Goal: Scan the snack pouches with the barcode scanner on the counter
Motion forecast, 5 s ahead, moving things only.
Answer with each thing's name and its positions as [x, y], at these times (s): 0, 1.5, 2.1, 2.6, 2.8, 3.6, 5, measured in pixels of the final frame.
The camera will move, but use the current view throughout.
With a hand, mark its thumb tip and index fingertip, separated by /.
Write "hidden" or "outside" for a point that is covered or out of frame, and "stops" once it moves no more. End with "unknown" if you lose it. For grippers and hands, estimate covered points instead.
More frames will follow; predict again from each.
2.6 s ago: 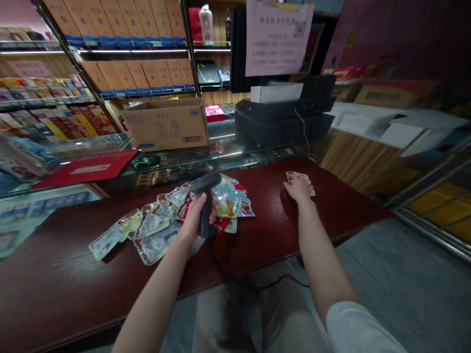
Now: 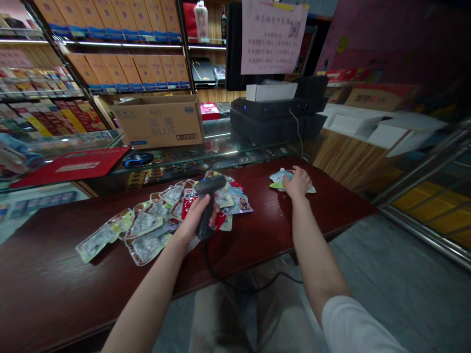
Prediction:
black handheld barcode scanner: [208, 198] [202, 195] [215, 201] [215, 201] [208, 198] [207, 196] [217, 202]
blue and purple spouted pouch: [238, 200] [249, 181] [250, 181] [252, 179] [264, 176] [280, 173] [271, 175]
yellow and silver snack pouch: hidden [228, 199] [228, 199] [228, 199] [228, 199] [228, 199] [255, 168]
left hand: [212, 195]/[216, 200] [207, 192]/[210, 199] [219, 200]/[220, 209] [219, 200]/[220, 208] [212, 195]/[217, 202] [211, 195]/[215, 207] [221, 202]/[221, 212]
right hand: [285, 178]/[291, 170] [248, 181]/[257, 173] [259, 171]/[259, 171] [260, 171]/[261, 169] [274, 169]/[281, 165] [270, 180]/[283, 170] [259, 174]/[260, 167]

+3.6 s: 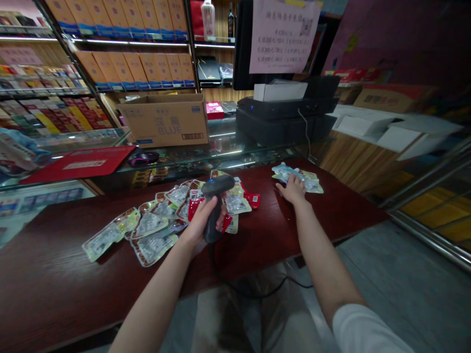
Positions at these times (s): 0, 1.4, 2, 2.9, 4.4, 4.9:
black handheld barcode scanner: [215, 198] [224, 205] [226, 205] [215, 201] [215, 201] [201, 197]
yellow and silver snack pouch: [237, 201] [265, 171] [263, 170] [305, 182] stops
red snack pouch: [252, 200] [252, 200] [252, 200] [239, 196] [298, 177] [323, 206]
left hand: [219, 197]/[222, 210] [229, 205]/[228, 215] [230, 206]/[231, 219] [220, 199]/[223, 204] [220, 198]/[221, 209] [204, 191]/[206, 199]
right hand: [276, 182]/[290, 172] [265, 176]/[267, 169] [267, 174]/[266, 169] [246, 197]/[245, 184] [301, 172]/[306, 167] [252, 182]/[253, 174]

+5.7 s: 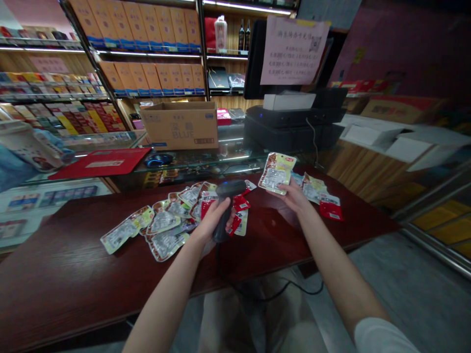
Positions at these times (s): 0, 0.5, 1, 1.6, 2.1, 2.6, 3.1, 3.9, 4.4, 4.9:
black handheld barcode scanner: [227, 202] [238, 210] [238, 208] [212, 199] [213, 197] [232, 206] [242, 213] [224, 202] [219, 202] [213, 201]
yellow and silver snack pouch: [277, 174] [280, 181] [282, 182] [315, 191] [327, 205] stops
red snack pouch: [241, 203] [241, 203] [241, 203] [241, 203] [248, 196] [281, 192] [280, 191] [306, 185] [305, 191] [309, 193]
red snack pouch: [233, 224] [233, 224] [233, 224] [233, 224] [233, 224] [233, 224] [233, 224] [233, 224] [233, 224] [250, 207]
left hand: [232, 197]/[230, 209] [244, 208]/[241, 215] [242, 206]/[240, 216] [217, 189]/[215, 197] [217, 190]/[216, 195] [238, 203]/[235, 205] [249, 210]/[245, 220] [227, 196]/[232, 204] [221, 194]/[226, 202] [216, 192]/[222, 200]
right hand: [277, 188]/[281, 172] [284, 181]/[281, 177] [286, 182]/[286, 178] [299, 186]/[305, 179] [247, 197]/[252, 191] [283, 187]/[288, 183] [283, 187]/[285, 182] [309, 181]/[311, 173] [296, 188]/[302, 180] unknown

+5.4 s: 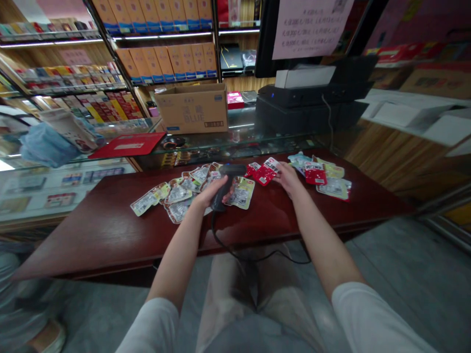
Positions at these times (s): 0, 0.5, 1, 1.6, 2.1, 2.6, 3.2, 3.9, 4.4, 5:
black handheld barcode scanner: [227, 180] [233, 186] [220, 175] [211, 175] [206, 171] [195, 180] [203, 182] [234, 181] [237, 183] [220, 173]
red snack pouch: [268, 171] [270, 172] [293, 163] [313, 169] stops
red snack pouch: [252, 170] [252, 170] [252, 170] [252, 170] [252, 170] [248, 170] [254, 175] [283, 163] [281, 161] [300, 169]
red snack pouch: [218, 182] [218, 182] [218, 182] [218, 182] [222, 189] [213, 222] stops
left hand: [228, 176]/[233, 184] [237, 182]/[236, 191] [223, 168]/[227, 178] [211, 169]/[215, 180] [209, 161]/[212, 172] [198, 165]/[199, 170] [206, 174]/[205, 177] [239, 175]/[243, 185] [241, 178]/[245, 191] [219, 165]/[231, 175]
right hand: [274, 164]/[278, 165] [273, 166]/[276, 165] [297, 159]/[301, 152] [306, 166]/[312, 159] [227, 179]/[227, 176] [237, 175]/[240, 166] [245, 177]/[249, 174] [285, 158]/[292, 156] [282, 158]/[286, 155] [304, 167]/[309, 157]

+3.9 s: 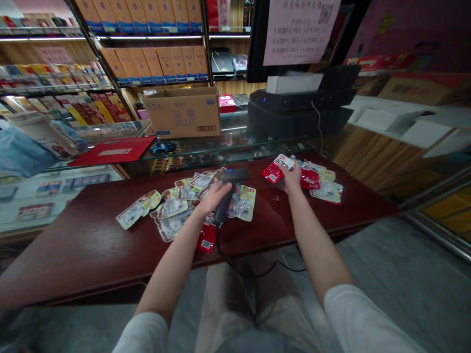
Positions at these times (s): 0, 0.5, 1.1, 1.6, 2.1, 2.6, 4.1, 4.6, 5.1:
black handheld barcode scanner: [229, 188] [232, 191] [214, 181] [212, 180] [215, 182] [218, 183] [211, 180] [210, 179] hidden
red snack pouch: [277, 169] [276, 169] [295, 176] [286, 186] stops
yellow and silver snack pouch: [244, 203] [244, 203] [244, 203] [244, 203] [244, 203] [270, 175] [279, 178] [289, 177] [289, 177]
blue and purple spouted pouch: [230, 194] [230, 194] [230, 194] [230, 194] [230, 194] [230, 194] [230, 194] [230, 194] [246, 185]
left hand: [234, 183]/[238, 193] [236, 186]/[240, 198] [213, 173]/[226, 182] [210, 172]/[223, 180] [213, 173]/[226, 183] [217, 175]/[228, 185] [209, 172]/[222, 181] [208, 172]/[221, 182] unknown
right hand: [279, 163]/[285, 161] [276, 163]/[280, 159] [297, 171]/[302, 161] [263, 189]/[263, 183] [258, 187]/[261, 180] [282, 166]/[285, 168] [286, 181]/[284, 174] [254, 183]/[253, 182] [250, 175]/[258, 175]

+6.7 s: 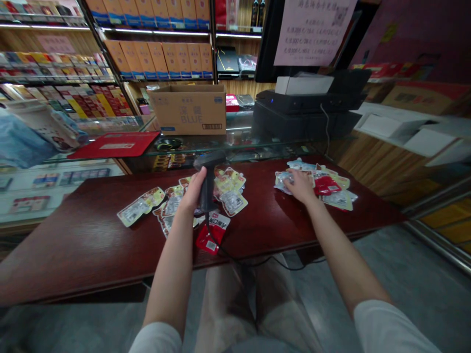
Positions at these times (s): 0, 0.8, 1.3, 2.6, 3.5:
black handheld barcode scanner: hidden [188, 180] [229, 183] [198, 176] [197, 176]
yellow and silver snack pouch: [233, 200] [237, 197] [282, 165] [284, 176] [278, 175]
right hand: [286, 178]/[290, 170] [240, 194]/[246, 193] [284, 173]/[289, 167] [287, 180]/[295, 168] [251, 174]/[256, 175]

